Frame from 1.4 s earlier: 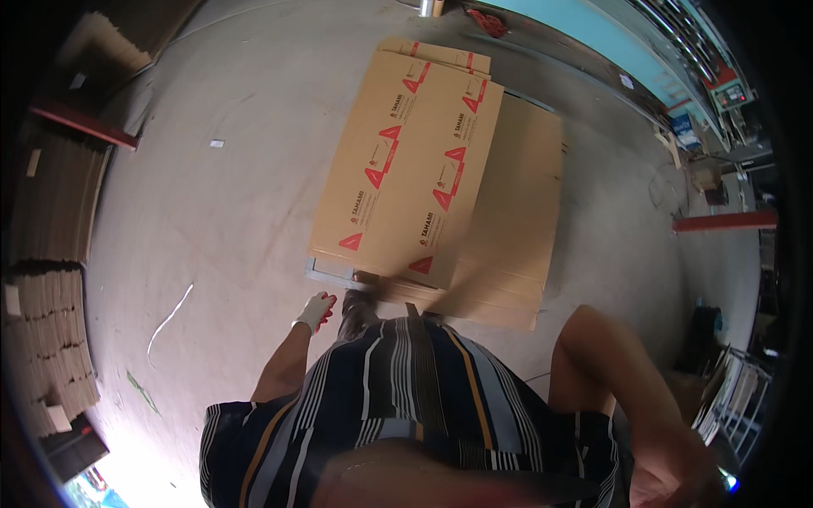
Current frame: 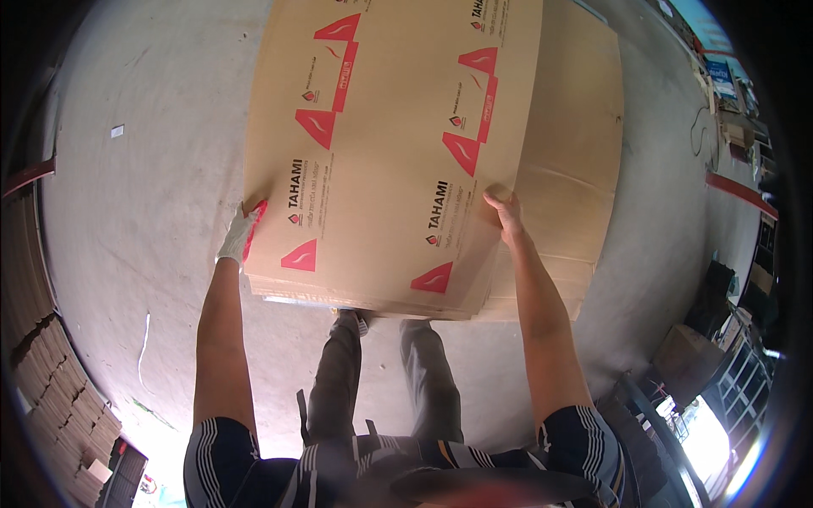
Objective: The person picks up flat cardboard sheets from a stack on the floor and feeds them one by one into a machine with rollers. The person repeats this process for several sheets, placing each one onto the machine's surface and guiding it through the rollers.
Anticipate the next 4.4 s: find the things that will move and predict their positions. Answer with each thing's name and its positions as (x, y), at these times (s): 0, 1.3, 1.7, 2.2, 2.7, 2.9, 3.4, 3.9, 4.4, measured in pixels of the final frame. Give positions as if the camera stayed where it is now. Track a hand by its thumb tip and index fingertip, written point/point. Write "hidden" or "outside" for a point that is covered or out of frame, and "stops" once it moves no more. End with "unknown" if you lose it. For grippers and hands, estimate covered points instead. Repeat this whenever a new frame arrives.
stack of printed cardboard sheets: (387, 127) (410, 89) (402, 73) (393, 79) (380, 121) (401, 129) (468, 164) (476, 304) (549, 320)
left hand: (263, 207)/(253, 200) (264, 169)/(286, 166) (257, 146)/(278, 147) (232, 134)/(264, 158) (210, 121)/(244, 138) (219, 111)/(255, 133) (266, 91)/(300, 116) (394, 172)/(402, 185) (486, 218)/(476, 223)
right hand: (485, 193)/(498, 187) (523, 178)/(525, 169) (509, 161)/(504, 151) (504, 193)/(502, 186) (484, 269)/(483, 263) (498, 331)/(499, 308) (452, 431)/(483, 405) (428, 440)/(436, 428) (457, 425)/(462, 421)

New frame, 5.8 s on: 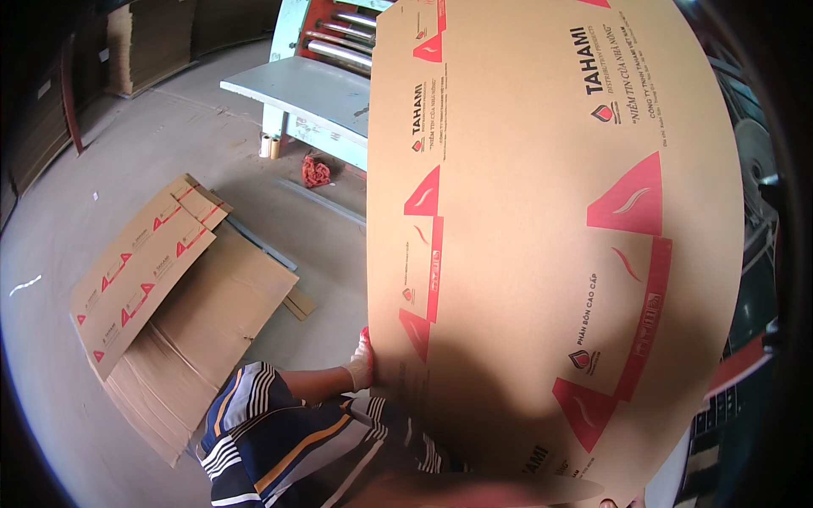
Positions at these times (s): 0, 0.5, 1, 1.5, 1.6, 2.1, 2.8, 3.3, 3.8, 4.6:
stack of printed cardboard sheets: (533, 248) (526, 270) (543, 167) (533, 179) (535, 178) (591, 202) (616, 229) (592, 208) (581, 195) (584, 209)
left hand: (382, 321)/(411, 327) (376, 308)/(407, 323) (461, 245)/(497, 261) (451, 253)/(481, 273) (465, 265)/(480, 292) (626, 127)/(632, 112) (627, 130)/(619, 126) (625, 112)/(613, 111) (625, 109)/(616, 105) (639, 136)/(629, 128)
right hand: (603, 500)/(626, 476) (628, 490)/(649, 461) (696, 211)/(701, 204) (688, 197)/(690, 184) (679, 203)/(679, 190) (641, 206)/(640, 205) (628, 368)/(633, 346) (579, 285)/(609, 279) (574, 267)/(611, 269) (558, 289)/(588, 279)

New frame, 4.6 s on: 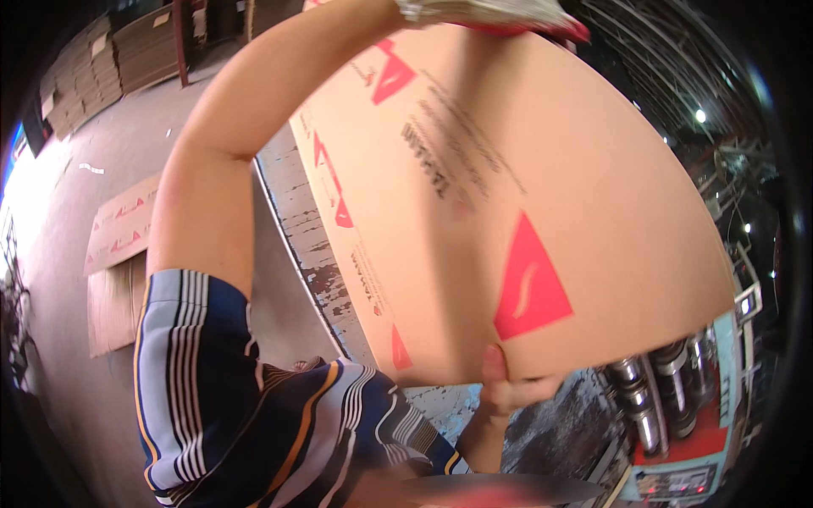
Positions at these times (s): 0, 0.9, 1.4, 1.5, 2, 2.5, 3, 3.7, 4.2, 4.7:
stack of printed cardboard sheets: (489, 203) (434, 167) (416, 187) (408, 197) (394, 145) (398, 152) (407, 143) stops
printed cardboard sheet: hidden hidden hidden hidden hidden hidden (389, 150) (413, 195) (456, 453) outside
left hand: (565, 37)/(560, 43) (315, 196)/(340, 198) (297, 198)/(330, 198) (291, 199)/(322, 198) (283, 153)/(306, 160) (289, 154)/(299, 177) (347, 74)/(344, 70) (428, 201)/(439, 163) (360, 445)/(406, 431) outside
right hand: (486, 349)/(551, 326) (540, 366)/(584, 359) (550, 372)/(584, 374) (542, 356)/(574, 354) (477, 243)/(530, 240) (460, 259)/(500, 265) (514, 306)/(506, 301) (473, 366)/(475, 359) outside outside

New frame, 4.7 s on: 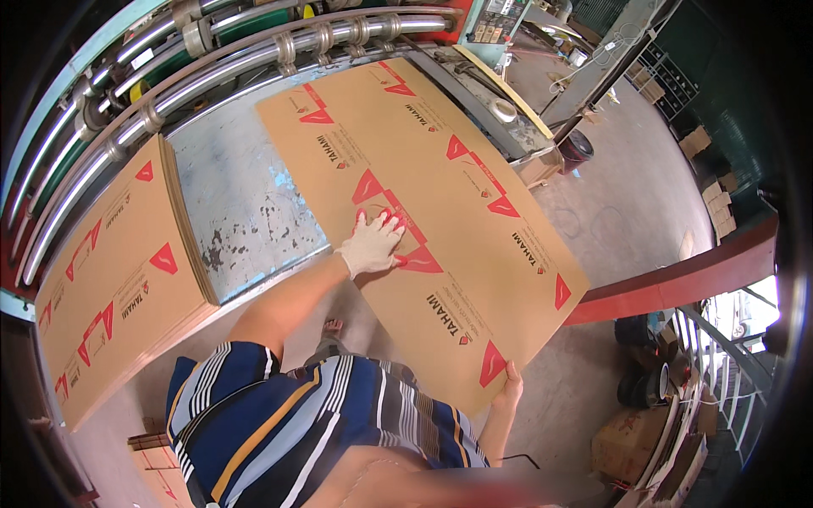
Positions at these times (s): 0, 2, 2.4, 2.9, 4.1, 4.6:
printed cardboard sheet: (112, 282) (368, 231) (448, 185) (384, 111) hidden hidden
printed cardboard sheet: hidden (110, 282) (110, 282) (110, 282) (420, 224) (410, 156)
left hand: (402, 261)/(399, 225) (379, 310)/(368, 268) (433, 236)/(432, 203) (363, 133)/(360, 112) (415, 265)/(407, 228) (404, 157)/(398, 133)
right hand: (512, 361)/(505, 353) (523, 356)/(517, 349) (517, 356)/(508, 348) (444, 234)/(440, 232) (514, 393)/(505, 387) (466, 301)/(454, 293)

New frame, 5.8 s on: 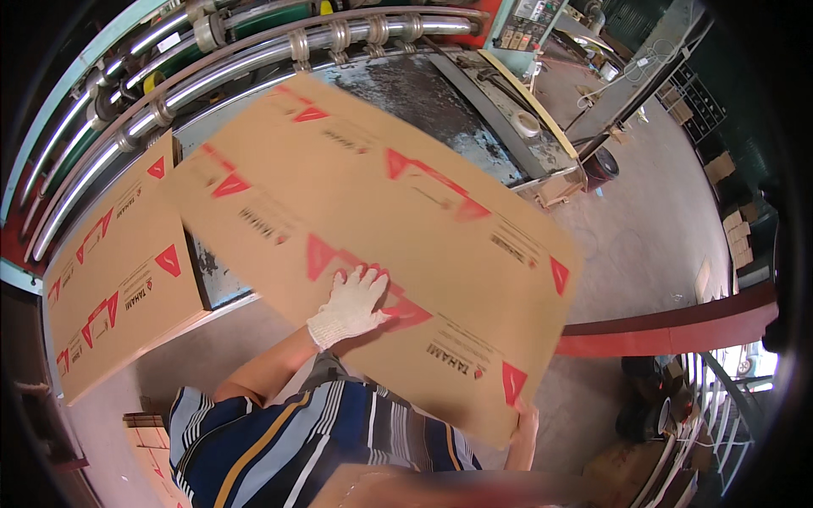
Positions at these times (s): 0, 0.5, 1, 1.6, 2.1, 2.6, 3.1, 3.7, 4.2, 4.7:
printed cardboard sheet: (387, 235) (443, 197) (444, 182) (447, 163) (392, 107) (341, 47) hidden hidden hidden hidden
printed cardboard sheet: (114, 273) (114, 273) (114, 273) (114, 273) (114, 273) (157, 267) (380, 247) (453, 193) (376, 95) hidden
printed cardboard sheet: hidden hidden hidden hidden hidden hidden (118, 269) (118, 269) (118, 269) (190, 274)
left hand: (391, 312)/(385, 272) (443, 248)/(443, 212) (438, 238)/(445, 204) (433, 206)/(442, 180) (364, 136)/(362, 114) (209, 254)/(188, 234) (310, 327)/(280, 297) (373, 258)/(365, 247) (254, 166)/(237, 144) (307, 276)/(291, 245)
right hand: (517, 396)/(514, 390) (515, 409)/(507, 402) (518, 403)/(512, 396) (486, 376)/(479, 371) (442, 254)/(436, 253) (319, 266)/(308, 274) (527, 372)/(522, 363) (511, 359)/(504, 349) (444, 266)/(436, 265) (366, 269)/(356, 273)

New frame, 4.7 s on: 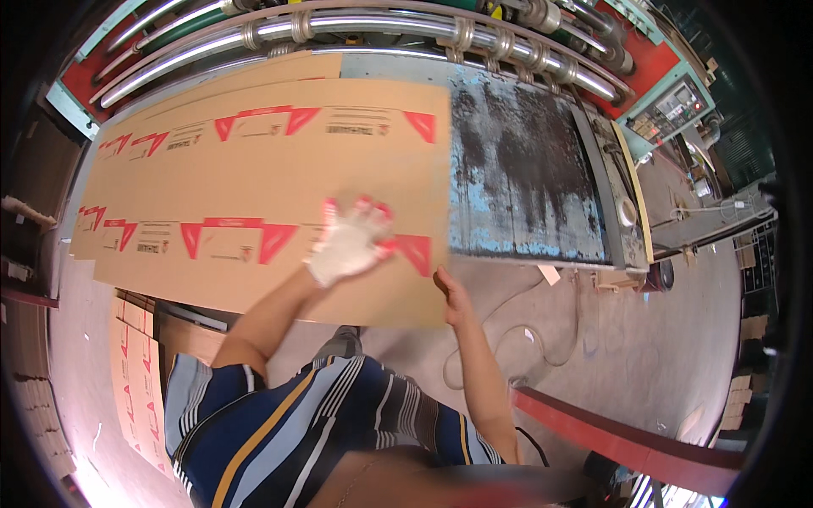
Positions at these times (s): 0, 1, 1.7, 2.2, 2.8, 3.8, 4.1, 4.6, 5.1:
printed cardboard sheet: (267, 190) (555, 246) (513, 99) hidden hidden hidden hidden hidden hidden
printed cardboard sheet: hidden (220, 151) (228, 143) (347, 198) (543, 265) (500, 78) hidden hidden hidden
printed cardboard sheet: hidden hidden hidden hidden (202, 145) (190, 145) (269, 185) (478, 250) (549, 243)
left hand: (388, 249)/(385, 213) (454, 266)/(443, 239) (307, 123)/(293, 95) (454, 278)/(460, 250) (445, 311)/(425, 284) (233, 151)/(209, 140) (397, 257)/(395, 226) (370, 302)/(353, 268) (456, 268)/(448, 258)
right hand: (438, 268)/(424, 267) (491, 423)/(489, 412) (469, 291)/(459, 287) (485, 312)/(478, 304) (502, 440)/(499, 426) (457, 299)/(450, 296) (440, 266)/(424, 265) (497, 447)/(490, 438) (483, 415)/(472, 402)

